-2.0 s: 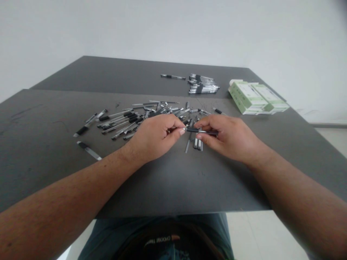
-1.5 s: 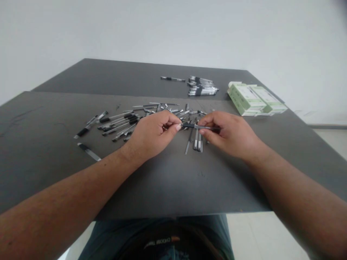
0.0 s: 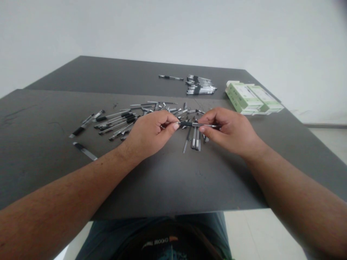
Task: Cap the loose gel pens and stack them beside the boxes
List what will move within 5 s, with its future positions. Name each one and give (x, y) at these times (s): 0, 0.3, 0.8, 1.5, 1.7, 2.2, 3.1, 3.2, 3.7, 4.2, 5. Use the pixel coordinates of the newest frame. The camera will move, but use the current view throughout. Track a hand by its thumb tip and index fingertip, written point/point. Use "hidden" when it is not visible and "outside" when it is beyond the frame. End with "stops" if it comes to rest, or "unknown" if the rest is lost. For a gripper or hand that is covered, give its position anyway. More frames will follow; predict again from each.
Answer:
clear gel pen with black grip: (197, 125) (197, 125) (198, 126) (197, 126) (197, 125) (198, 123) (197, 120) (197, 121) (200, 116) (200, 115) (207, 106)
left hand: (176, 125)/(176, 128) (176, 125)/(177, 129) (177, 126)/(178, 130) (179, 126)/(180, 130) (173, 125)/(176, 123) (101, 159)/(104, 155) (86, 144)/(97, 139) (87, 145)/(98, 140) (129, 138)/(134, 133) (147, 126)/(145, 123) (156, 120)/(160, 117)
right hand: (200, 128)/(199, 125) (200, 127)/(199, 125) (200, 127)/(199, 130) (200, 128)/(198, 126) (201, 126)/(197, 126) (201, 124)/(197, 124) (200, 124)/(198, 124) (200, 124)/(197, 123) (203, 118)/(200, 118) (203, 118)/(200, 118) (205, 112)/(206, 110)

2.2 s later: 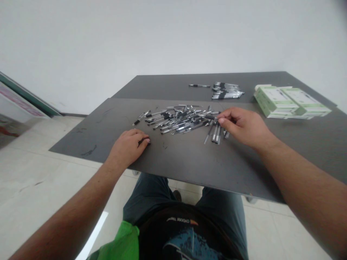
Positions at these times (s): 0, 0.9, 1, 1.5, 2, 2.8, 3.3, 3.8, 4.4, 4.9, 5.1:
clear gel pen with black grip: (218, 119) (217, 118) (217, 118) (220, 114) (220, 113) (227, 106) (221, 125) (223, 127) (224, 127) (221, 133) (220, 135)
clear pen cap: hidden hidden hidden hidden hidden (188, 112) (208, 125) (208, 128) (209, 129) (204, 129) (203, 130)
left hand: (148, 139)/(148, 138) (139, 130)/(144, 128) (140, 130)/(145, 129) (165, 127)/(168, 125) (177, 121)/(176, 119) (184, 116)/(187, 114) (204, 127)/(206, 126) (204, 129)/(210, 128) (206, 132)/(210, 135) (203, 131)/(203, 133) (204, 133)/(202, 134)
right hand: (219, 120)/(217, 121) (220, 120)/(218, 121) (220, 120)/(218, 121) (223, 116)/(220, 116) (223, 116)/(221, 116) (224, 111)/(226, 109) (211, 129)/(213, 127) (211, 129)/(215, 131) (208, 131)/(219, 131) (214, 134)/(210, 134) (213, 135)/(208, 135)

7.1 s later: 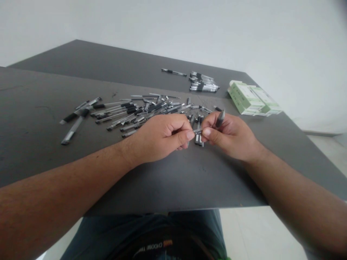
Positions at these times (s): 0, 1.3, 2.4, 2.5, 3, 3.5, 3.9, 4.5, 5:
clear gel pen with black grip: (220, 121) (213, 138) (215, 140) (216, 140) (215, 138) (221, 128) (221, 130) (223, 129) (213, 146)
clear pen cap: (197, 131) (189, 134) (189, 133) (189, 133) (194, 135) (197, 132) (199, 133) (198, 134) (187, 140)
left hand: (193, 133)/(186, 145) (192, 137)/(195, 136) (189, 138)/(190, 136) (189, 138)/(190, 136) (187, 138)/(193, 136) (194, 137)/(187, 138) (193, 136)/(189, 141) (189, 135)/(188, 143) (187, 143)/(184, 144)
right hand: (196, 134)/(204, 136) (196, 141)/(199, 141) (197, 142)/(199, 142) (195, 142)/(198, 143) (200, 139)/(202, 141) (199, 134)/(208, 135) (199, 136)/(209, 137) (199, 137)/(208, 138) (197, 144)/(197, 147)

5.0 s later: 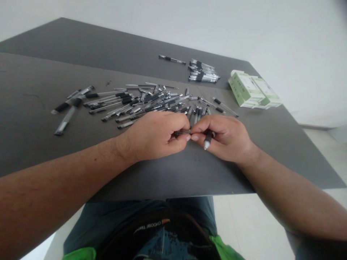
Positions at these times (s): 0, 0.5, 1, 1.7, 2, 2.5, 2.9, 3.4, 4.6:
clear gel pen with black grip: (209, 138) (214, 127) (208, 124) (205, 112) (204, 111) (200, 115) (199, 116) (199, 117) (196, 113)
clear pen cap: (183, 132) (188, 127) (187, 128) (182, 105) (178, 101) (181, 110) (183, 110) (184, 112) (179, 108)
left hand: (183, 135)/(181, 136) (185, 130)/(188, 128) (187, 132)/(189, 130) (176, 109)/(181, 104) (171, 103)/(177, 98) (176, 112)/(185, 109) (175, 108)/(186, 106) (175, 110)/(187, 108) (173, 106)/(179, 104)
right hand: (193, 136)/(193, 139) (200, 130)/(198, 131) (190, 131)/(194, 136) (201, 117)/(200, 113) (202, 114)/(198, 114) (199, 118)/(192, 116) (199, 119)/(194, 117) (200, 120)/(194, 120) (202, 117)/(198, 118)

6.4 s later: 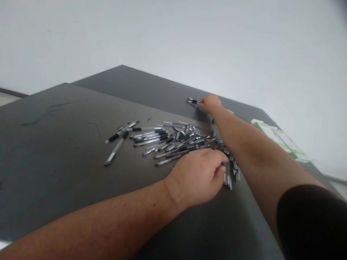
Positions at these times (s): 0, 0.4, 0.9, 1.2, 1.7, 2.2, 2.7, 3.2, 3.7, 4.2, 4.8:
empty pen barrel with black grip: (262, 159) (262, 159) (262, 159) (262, 159) (262, 159) (277, 158) (281, 163) (281, 166) (280, 167) (298, 170) (316, 204)
thin pen ink refill: hidden hidden hidden hidden hidden hidden hidden hidden hidden (208, 162) (221, 161)
left hand: (221, 168)/(228, 166) (219, 167)/(225, 169) (215, 159)/(220, 161) (215, 161)/(219, 160) (216, 165)/(218, 162) (216, 176)/(222, 175) (210, 181)/(204, 181) (195, 168)/(195, 171) (190, 168)/(193, 171) (193, 165)/(196, 167) (206, 166)/(210, 167)
right hand: (199, 105)/(199, 105) (207, 106)/(205, 104) (244, 141)/(239, 137) (258, 144)/(253, 140) (251, 151)/(247, 145) (255, 148)/(250, 139) (253, 148)/(247, 138) (250, 149)/(244, 139) (249, 150)/(243, 139) (255, 146)/(247, 139) (240, 175)/(228, 155)

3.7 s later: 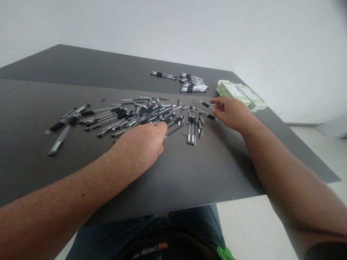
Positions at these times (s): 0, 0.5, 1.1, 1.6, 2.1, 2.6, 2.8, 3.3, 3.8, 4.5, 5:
empty pen barrel with black grip: (210, 107) (216, 100) (207, 119) (206, 129) (207, 136) (204, 113) stops
thin pen ink refill: hidden (169, 129) (175, 123) (188, 128) (186, 133) (159, 100) stops
left hand: (155, 140)/(158, 141) (155, 136)/(157, 136) (163, 132)/(163, 130) (174, 128)/(175, 114) (174, 128)/(173, 132) (151, 98)/(150, 104) (151, 98)/(150, 104) (151, 100)/(149, 107) (150, 100)/(149, 107) (152, 102)/(149, 107) (151, 100)/(150, 106)
right hand: (214, 111)/(209, 103) (216, 105)/(210, 101) (195, 130)/(180, 115) (197, 140)/(195, 147) (201, 145)/(201, 152) (204, 117)/(202, 116) stops

